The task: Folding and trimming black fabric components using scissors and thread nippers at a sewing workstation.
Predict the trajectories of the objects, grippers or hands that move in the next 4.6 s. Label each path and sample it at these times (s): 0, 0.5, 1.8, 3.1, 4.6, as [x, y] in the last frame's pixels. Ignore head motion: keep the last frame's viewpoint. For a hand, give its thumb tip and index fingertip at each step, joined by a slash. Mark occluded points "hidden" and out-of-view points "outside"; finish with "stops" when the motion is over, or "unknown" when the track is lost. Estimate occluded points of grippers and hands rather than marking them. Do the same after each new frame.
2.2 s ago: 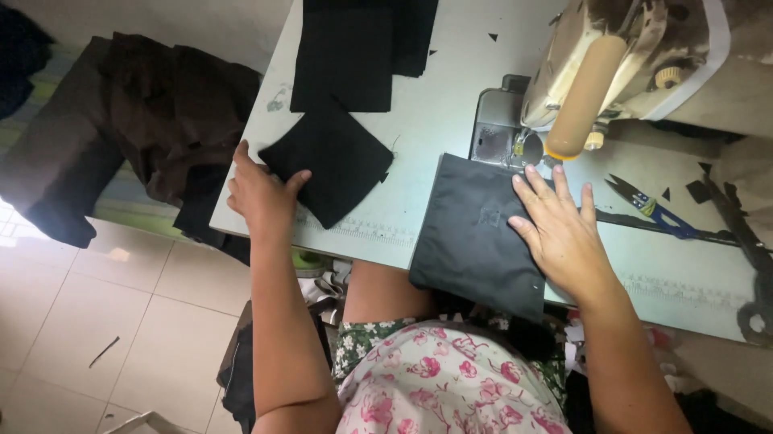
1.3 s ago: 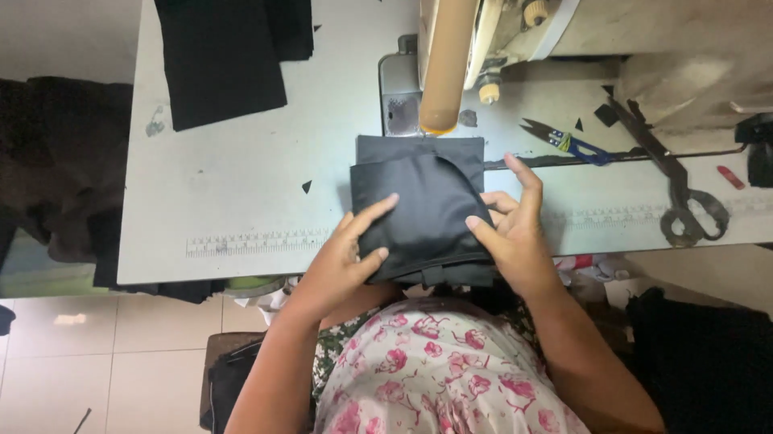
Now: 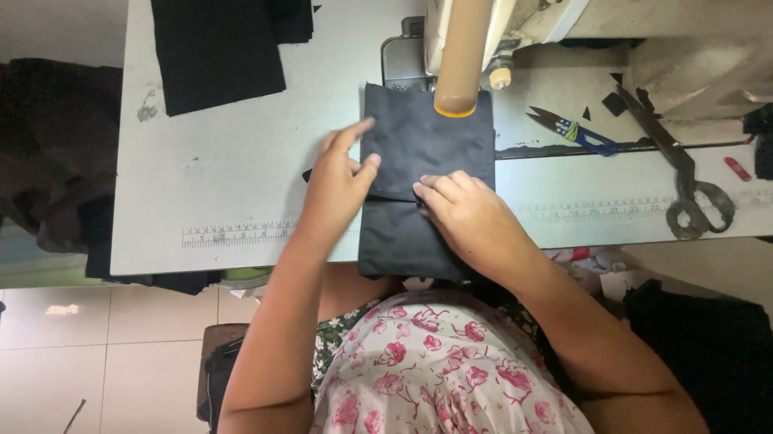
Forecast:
black fabric panel with stitched seam: [411, 235] [406, 214] [439, 218] [424, 226] [402, 211]
black fabric flap with tab: [429, 145] [423, 138] [413, 134] [420, 158] hidden
left hand: [370, 158]/[369, 122] [437, 252]/[441, 220] [435, 248]/[445, 215] [386, 179]/[386, 139] [382, 202]/[385, 172]
right hand: [423, 216]/[418, 189] [435, 204]/[419, 176] [437, 161]/[432, 173] [460, 174]/[462, 131] [512, 167]/[509, 136]

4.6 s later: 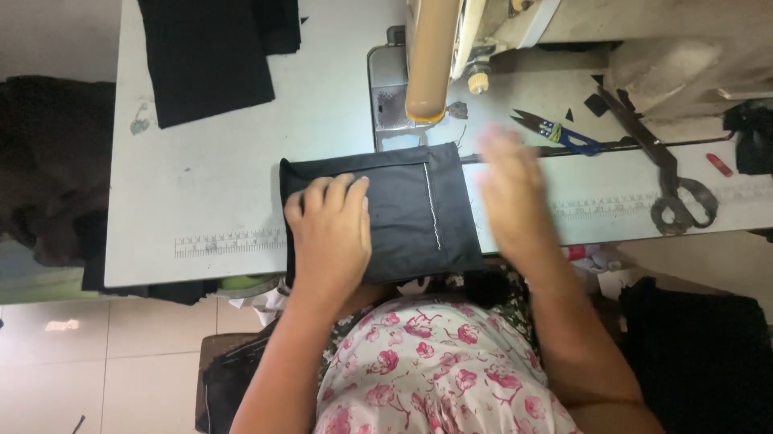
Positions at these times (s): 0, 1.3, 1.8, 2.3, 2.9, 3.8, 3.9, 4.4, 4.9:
large metal tailor scissors: [664, 163] [539, 341] [520, 329] [512, 322] [513, 324] [510, 326] [512, 327] [510, 325] [508, 321]
left hand: [367, 209]/[370, 180] [441, 194]/[425, 150] unknown
right hand: [492, 172]/[487, 142] [585, 385]/[559, 411] [519, 354]/[503, 355] [510, 354]/[493, 335] [512, 364]/[499, 341] [504, 367]/[506, 369] [516, 363]/[501, 351] [505, 364]/[507, 360] [503, 354]/[493, 338]

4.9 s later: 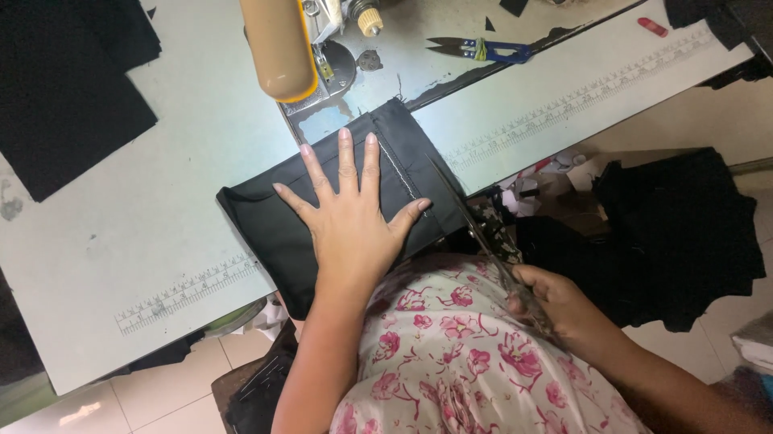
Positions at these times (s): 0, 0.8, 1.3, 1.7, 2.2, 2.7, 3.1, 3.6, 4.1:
black fabric panel with stitched seam: [343, 203] [350, 214] [355, 225] [360, 235] [356, 238] [356, 245] [357, 250] stops
large metal tailor scissors: [498, 263] [488, 256] [486, 250] [482, 249] [477, 241] stops
left hand: [427, 199]/[369, 135] [413, 203]/[384, 151] [416, 212]/[389, 160] [422, 225]/[397, 172] [429, 239]/[405, 183] [439, 254]/[411, 193] [443, 262]/[413, 199] [444, 269]/[416, 206] [442, 273]/[417, 209]
right hand: [502, 299]/[488, 283] [501, 305]/[504, 307] [500, 300]/[501, 304] [491, 294]/[489, 293] [487, 281]/[473, 272] [487, 277]/[471, 270] [489, 274]/[478, 278] [488, 272]/[483, 282] [482, 278]/[472, 274]

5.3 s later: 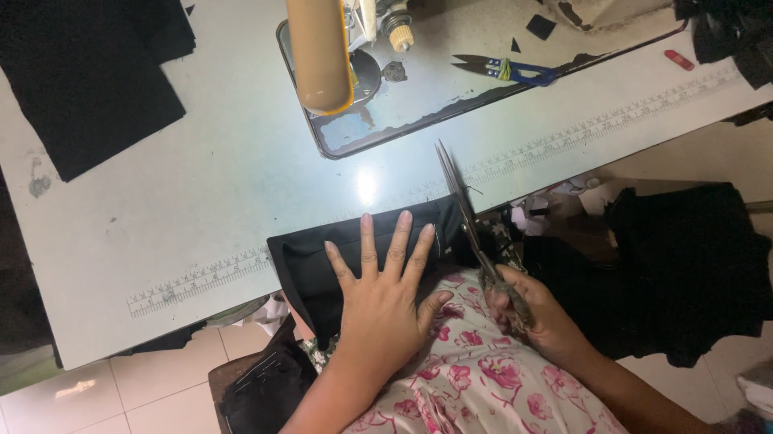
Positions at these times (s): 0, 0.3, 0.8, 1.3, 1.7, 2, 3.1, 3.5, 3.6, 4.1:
black fabric panel with stitched seam: [367, 265] [366, 269] [328, 248] [289, 209] [352, 256] [356, 225] [352, 231] [360, 223] [360, 223] [367, 228]
black fabric flap with tab: hidden hidden hidden hidden [315, 209] [316, 162] [316, 169] [326, 160] [326, 160] [334, 158]
large metal tailor scissors: [482, 253] [478, 253] [491, 221] [510, 115] [523, 121] stops
left hand: [452, 292]/[433, 227] [449, 297]/[431, 231] [400, 248]/[379, 192] [338, 297]/[352, 226] [243, 263]/[238, 210] [300, 209]/[278, 167] [294, 190]/[281, 156] [236, 189]/[212, 176] [260, 188]/[224, 181] [275, 182]/[245, 173]
right hand: [490, 299]/[481, 292] [488, 299]/[474, 288] [512, 268]/[502, 264] [509, 191]/[500, 151] [422, 222]/[420, 158] [379, 181]/[362, 145] [365, 178]/[343, 155] [421, 121]/[402, 103] [406, 115]/[395, 98] [377, 101]/[385, 79]

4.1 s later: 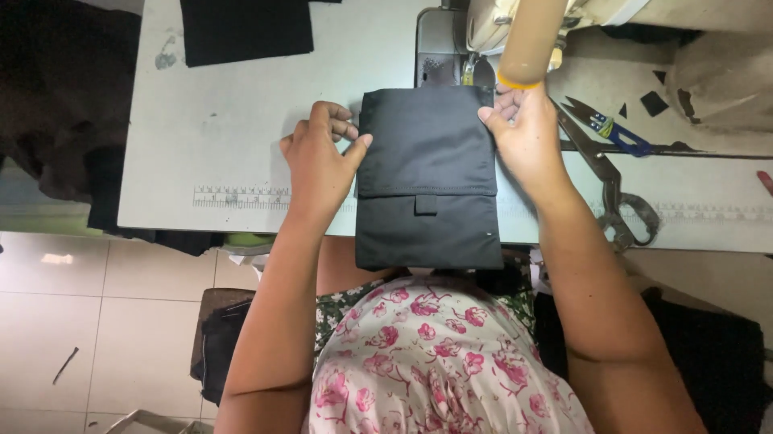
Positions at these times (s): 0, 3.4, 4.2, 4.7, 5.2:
large metal tailor scissors: [608, 178] [657, 137] [652, 142] stops
plain black fabric square: [246, 29] [246, 29] outside outside outside
left hand: [369, 140]/[349, 120] [27, 2]/outside outside [286, 12]/[280, 8] outside
right hand: [484, 107]/[502, 90] [650, 150]/[664, 130] [647, 148]/[668, 144] stops

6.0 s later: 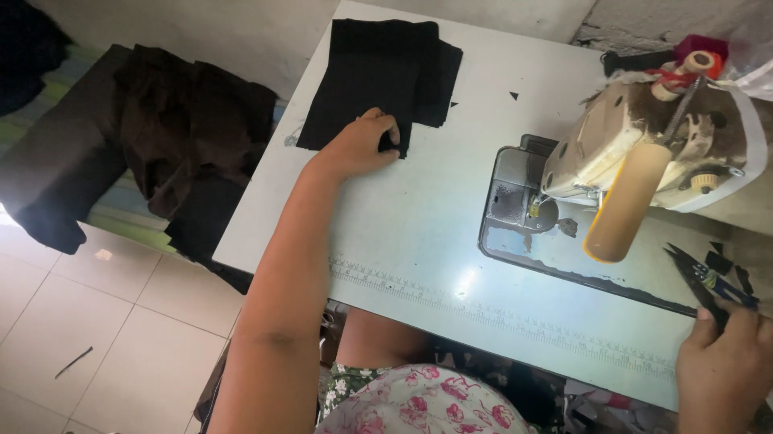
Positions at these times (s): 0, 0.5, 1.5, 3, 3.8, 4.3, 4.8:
large metal tailor scissors: [719, 316] [715, 313] [730, 341] stops
plain black fabric square: [360, 104] [430, 199] [471, 286] [483, 283] stops
left hand: [395, 156]/[394, 146] [447, 225]/[451, 211] [446, 238]/[445, 222] [486, 233]/[492, 216] [452, 212]/[457, 192] stops
right hand: [703, 315]/[724, 310] [699, 313]/[722, 322] [524, 273]/[554, 235] [523, 314]/[525, 286] [522, 317]/[524, 289] [526, 318]/[523, 283] [525, 319]/[520, 283]

